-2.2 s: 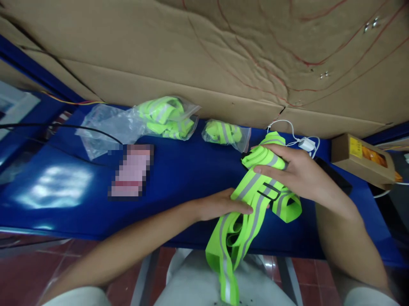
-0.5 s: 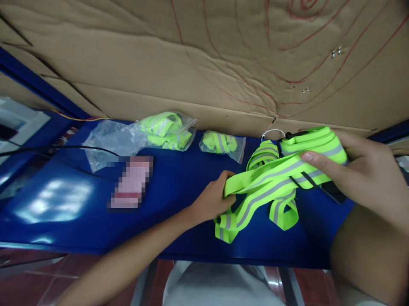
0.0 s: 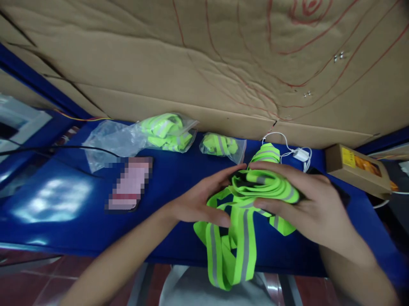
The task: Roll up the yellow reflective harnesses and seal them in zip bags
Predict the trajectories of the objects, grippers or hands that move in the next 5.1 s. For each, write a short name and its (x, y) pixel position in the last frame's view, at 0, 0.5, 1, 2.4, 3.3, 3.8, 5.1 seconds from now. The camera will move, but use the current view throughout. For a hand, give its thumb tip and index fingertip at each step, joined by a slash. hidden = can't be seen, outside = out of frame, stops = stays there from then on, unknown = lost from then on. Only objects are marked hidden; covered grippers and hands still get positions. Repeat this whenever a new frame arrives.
yellow reflective harness: (249, 208) (237, 210) (233, 212) (226, 228) (229, 214) (224, 222) (265, 175)
left hand: (236, 223)/(250, 174) (253, 218)/(253, 227) (242, 230)/(253, 212) (238, 212)/(255, 218) (245, 233)/(254, 226) (242, 229)/(248, 218) (241, 197)/(241, 190)
right hand: (257, 204)/(252, 168) (243, 185)/(240, 163) (248, 179)/(244, 162) (225, 190)/(222, 174) (234, 173)/(233, 170) (220, 204)/(221, 177) (268, 163)/(268, 139)

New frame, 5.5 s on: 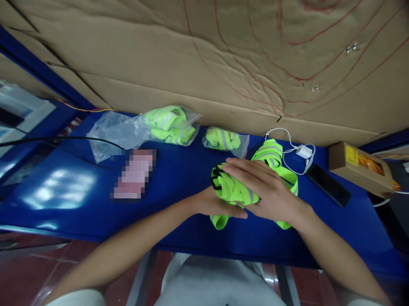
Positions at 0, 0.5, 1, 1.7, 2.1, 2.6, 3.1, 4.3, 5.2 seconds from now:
yellow reflective harness: (231, 189) (244, 184) (248, 180) (243, 190) (240, 190) (248, 192) (249, 190) (251, 183) (272, 183)
clear zip bag: (118, 131) (118, 131) (118, 131) (118, 131) (118, 131) (118, 131) (118, 131) (118, 131) (104, 135)
left hand: (249, 220)/(250, 202) (248, 209)/(242, 206) (243, 208)/(243, 204) (245, 217)/(255, 205) (247, 216)/(248, 215) (255, 216)/(236, 212) (247, 192)/(234, 174) (219, 170)/(227, 160) (70, 125)/(63, 122)
right hand: (237, 195)/(222, 168) (242, 176)/(239, 171) unknown

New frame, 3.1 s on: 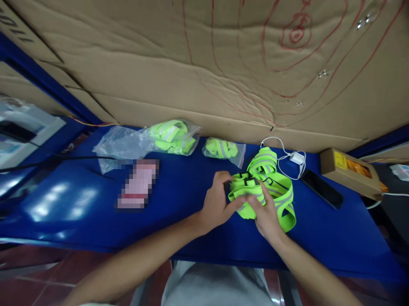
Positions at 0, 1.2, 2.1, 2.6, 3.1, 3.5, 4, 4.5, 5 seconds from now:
yellow reflective harness: (247, 195) (249, 188) (268, 188) (269, 187) (267, 192) (266, 196) (253, 215) (251, 203) (255, 188)
clear zip bag: (123, 144) (123, 144) (111, 147) (176, 169) (216, 203) (219, 194) (219, 202) (218, 194) (231, 190)
left hand: (244, 196)/(232, 181) (218, 176)/(225, 167) (83, 140)/(76, 137) (194, 193)/(213, 180) (238, 227)/(242, 183) (241, 218)/(240, 181) (243, 238)/(250, 195) (247, 226)/(249, 187) (263, 207)/(253, 173)
right hand: (243, 194)/(247, 182) (243, 196)/(249, 182) (264, 195)/(269, 181) (263, 192)/(269, 178) unknown

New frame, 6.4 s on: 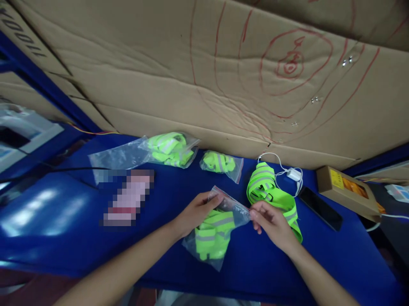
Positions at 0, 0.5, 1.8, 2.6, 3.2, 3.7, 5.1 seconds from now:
yellow reflective harness: (213, 235) (218, 236) (222, 255) (224, 266) (225, 274) (223, 280) (173, 137)
clear zip bag: (215, 229) (220, 230) (223, 249) (224, 258) (227, 265) (227, 271) (175, 137)
left hand: (227, 196)/(230, 205) (226, 193)/(233, 201) (239, 213)/(244, 211) (245, 241)/(244, 209) (246, 254)/(248, 214) (246, 261)/(247, 211) (171, 143)/(171, 131)
right hand: (252, 213)/(252, 215) (254, 217)/(255, 222) (246, 227)/(252, 230) (244, 231)/(248, 233) (240, 231)/(244, 235) (239, 226)/(239, 229) (242, 225)/(238, 224)

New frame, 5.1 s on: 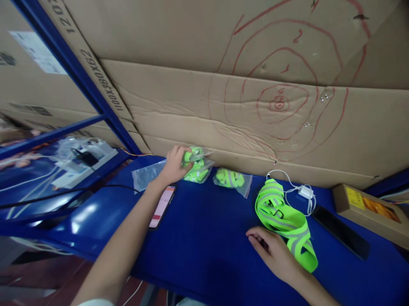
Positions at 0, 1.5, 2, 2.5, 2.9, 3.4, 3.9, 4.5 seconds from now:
yellow reflective harness: (283, 218) (283, 218) (279, 209) (261, 244) (251, 256) (257, 273) (252, 274) (248, 264)
clear zip bag: (147, 175) (158, 172) (156, 172) (152, 176) stops
left hand: (191, 162)/(192, 152) (157, 176)/(150, 176) (168, 174)/(160, 178) (245, 239)/(254, 227) (238, 254)/(246, 242) (248, 281)/(258, 256) (247, 242)/(242, 220) (227, 199)/(229, 208)
right hand: (250, 238)/(246, 238) (250, 241)/(245, 242) (263, 224)/(264, 209) (249, 261)/(241, 247) (275, 231)/(268, 239) (259, 228)/(255, 218) (257, 238)/(255, 220) (260, 232)/(258, 221)

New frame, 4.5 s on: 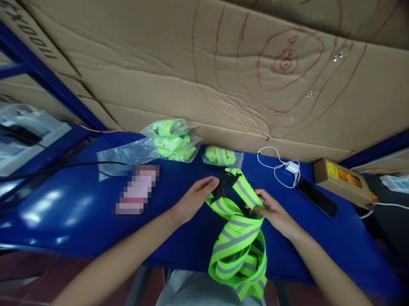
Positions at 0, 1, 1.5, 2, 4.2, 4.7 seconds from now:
yellow reflective harness: (239, 234) (224, 211) (225, 233) (223, 235) hidden (223, 234)
left hand: (220, 178)/(222, 187) (186, 130)/(189, 139) (234, 205)/(233, 210) (226, 215)/(232, 204) unknown
right hand: (252, 206)/(249, 197) (267, 253)/(268, 259) (230, 234)/(228, 198) (231, 225)/(231, 195) unknown

